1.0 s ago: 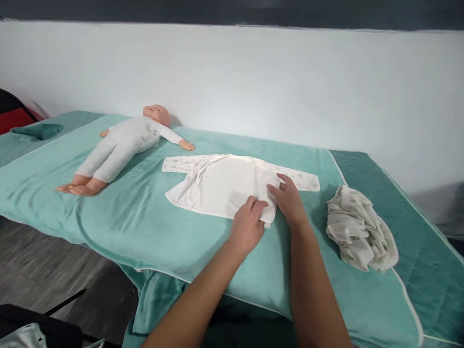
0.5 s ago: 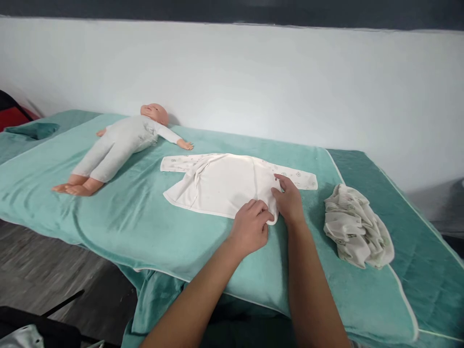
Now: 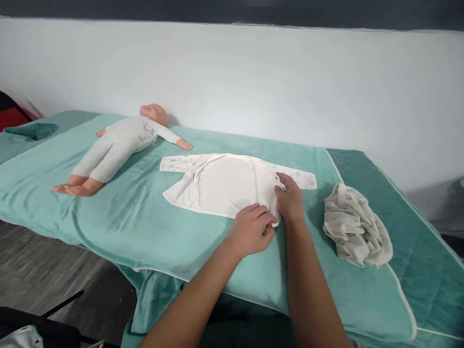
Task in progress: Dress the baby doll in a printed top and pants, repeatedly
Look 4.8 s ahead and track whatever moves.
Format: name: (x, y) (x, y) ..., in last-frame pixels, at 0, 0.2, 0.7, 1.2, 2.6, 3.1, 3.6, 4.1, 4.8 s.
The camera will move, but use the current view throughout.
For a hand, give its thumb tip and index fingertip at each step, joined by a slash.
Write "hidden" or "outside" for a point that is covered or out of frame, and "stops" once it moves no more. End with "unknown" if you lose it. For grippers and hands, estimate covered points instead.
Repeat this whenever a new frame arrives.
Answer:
white printed baby top: (229, 185) (229, 185) (230, 184) (230, 184) (235, 183) (239, 184) (238, 183) (239, 184) (234, 184)
left hand: (267, 223)/(275, 225) (268, 222)/(275, 223) (268, 223)/(276, 224) (267, 221)/(276, 224) (204, 208)/(211, 199) (205, 203)/(204, 197) (208, 202)/(212, 201) (213, 204)/(212, 207) (173, 197)/(167, 189)
right hand: (277, 187)/(275, 173) (280, 186)/(278, 174) (285, 182)/(285, 175) (260, 190)/(261, 178) (198, 170)/(204, 170) (214, 177)/(214, 174) (210, 174)/(213, 175) (225, 166)/(227, 164) (206, 172)/(203, 163)

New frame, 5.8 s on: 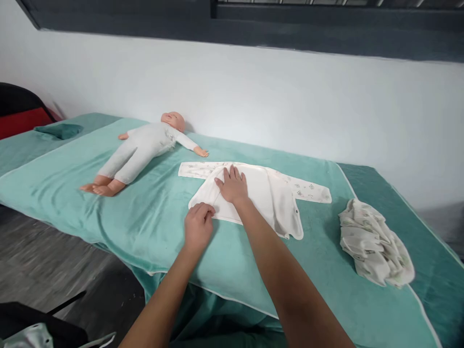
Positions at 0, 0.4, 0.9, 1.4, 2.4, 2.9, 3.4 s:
baby doll: (146, 144) (146, 144) (146, 144) (146, 144) (183, 150) (250, 184) (256, 189)
left hand: (205, 212)/(214, 214) (213, 220)/(220, 210) (211, 233)/(218, 219) (170, 198)/(176, 186) (169, 145)/(179, 154) (245, 187)/(243, 185) unknown
right hand: (217, 177)/(225, 168) (227, 185)/(236, 175) (243, 203)/(252, 190) (225, 219)/(234, 198) (195, 118)/(208, 119) (260, 152)/(267, 147) (209, 171)/(214, 167)

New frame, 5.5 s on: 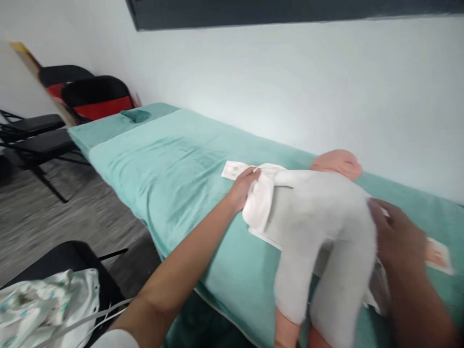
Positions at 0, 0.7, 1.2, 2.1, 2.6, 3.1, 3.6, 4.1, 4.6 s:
baby doll: (328, 217) (311, 217) (311, 219) (299, 211) (306, 210) (295, 205) (314, 224) stops
white printed baby top: (304, 217) (312, 221) (305, 221) (308, 221) (319, 222) (327, 220) (314, 214) (320, 210) (320, 210)
left hand: (265, 168)/(261, 175) (332, 176)/(321, 187) (309, 192)/(313, 186) (362, 210)/(380, 210) (349, 202)/(363, 202) (340, 197)/(343, 187) (321, 164)/(328, 171) (264, 223)/(269, 215) (243, 203)/(247, 196)
right hand: (373, 203)/(365, 201) (342, 204)/(339, 189) (342, 206)/(338, 189) outside (390, 219)/(399, 230) (429, 209)/(409, 210) (365, 231)/(357, 197) (335, 223)/(333, 233) (350, 224)/(343, 237)

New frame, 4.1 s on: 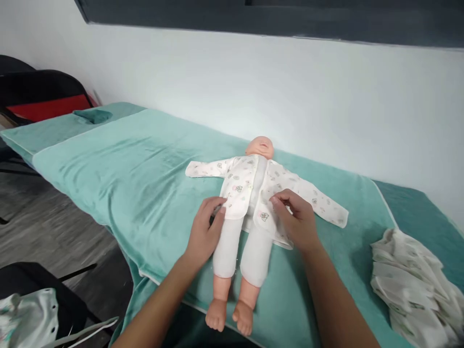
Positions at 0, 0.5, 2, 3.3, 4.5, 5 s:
white printed baby pants: (417, 290) (417, 290) (417, 290) (419, 304) hidden (195, 287)
left hand: (220, 207)/(226, 200) (203, 193)/(208, 186) (231, 176)/(231, 178) unknown
right hand: (273, 197)/(272, 206) (285, 198)/(283, 209) (300, 205)/(302, 198) (433, 285)/(427, 288) unknown

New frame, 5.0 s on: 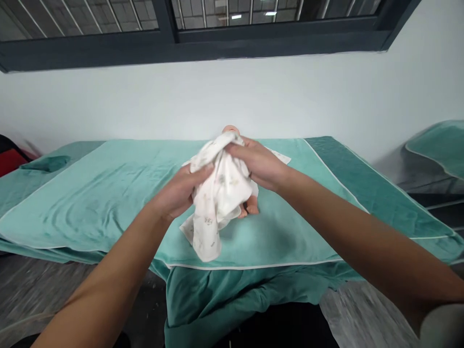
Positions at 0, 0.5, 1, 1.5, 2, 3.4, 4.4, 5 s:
white printed baby pants: (218, 191) (214, 193) (234, 200) (247, 219) (251, 205) (229, 186) (232, 188) (234, 188)
left hand: (213, 168)/(221, 166) (212, 160)/(223, 161) (234, 176)/(235, 168) (254, 200)/(254, 203) (257, 198)/(261, 193) (232, 173)/(235, 174) stops
right hand: (221, 142)/(220, 151) (225, 162)/(221, 169) (249, 182)/(241, 179) (258, 202)/(258, 206) (267, 188)/(268, 192) (237, 166)/(239, 175) (233, 174)/(232, 173) (231, 177)/(230, 177)

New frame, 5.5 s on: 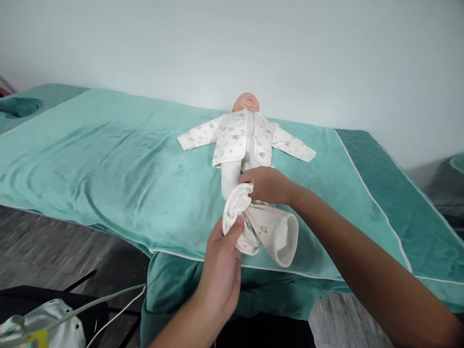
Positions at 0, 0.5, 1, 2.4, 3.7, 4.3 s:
white printed baby pants: (255, 222) (238, 213) (242, 200) (237, 186) (236, 190) (242, 193)
left hand: (241, 213)/(243, 204) (222, 202)/(218, 208) (218, 184)/(215, 188) (213, 161)/(215, 160) (144, 238)/(142, 239) (238, 157)/(234, 146)
right hand: (244, 192)/(247, 194) (241, 192)/(246, 195) (240, 182)/(240, 183) (241, 176)/(243, 180) (238, 183)/(245, 184) (260, 154)/(268, 155)

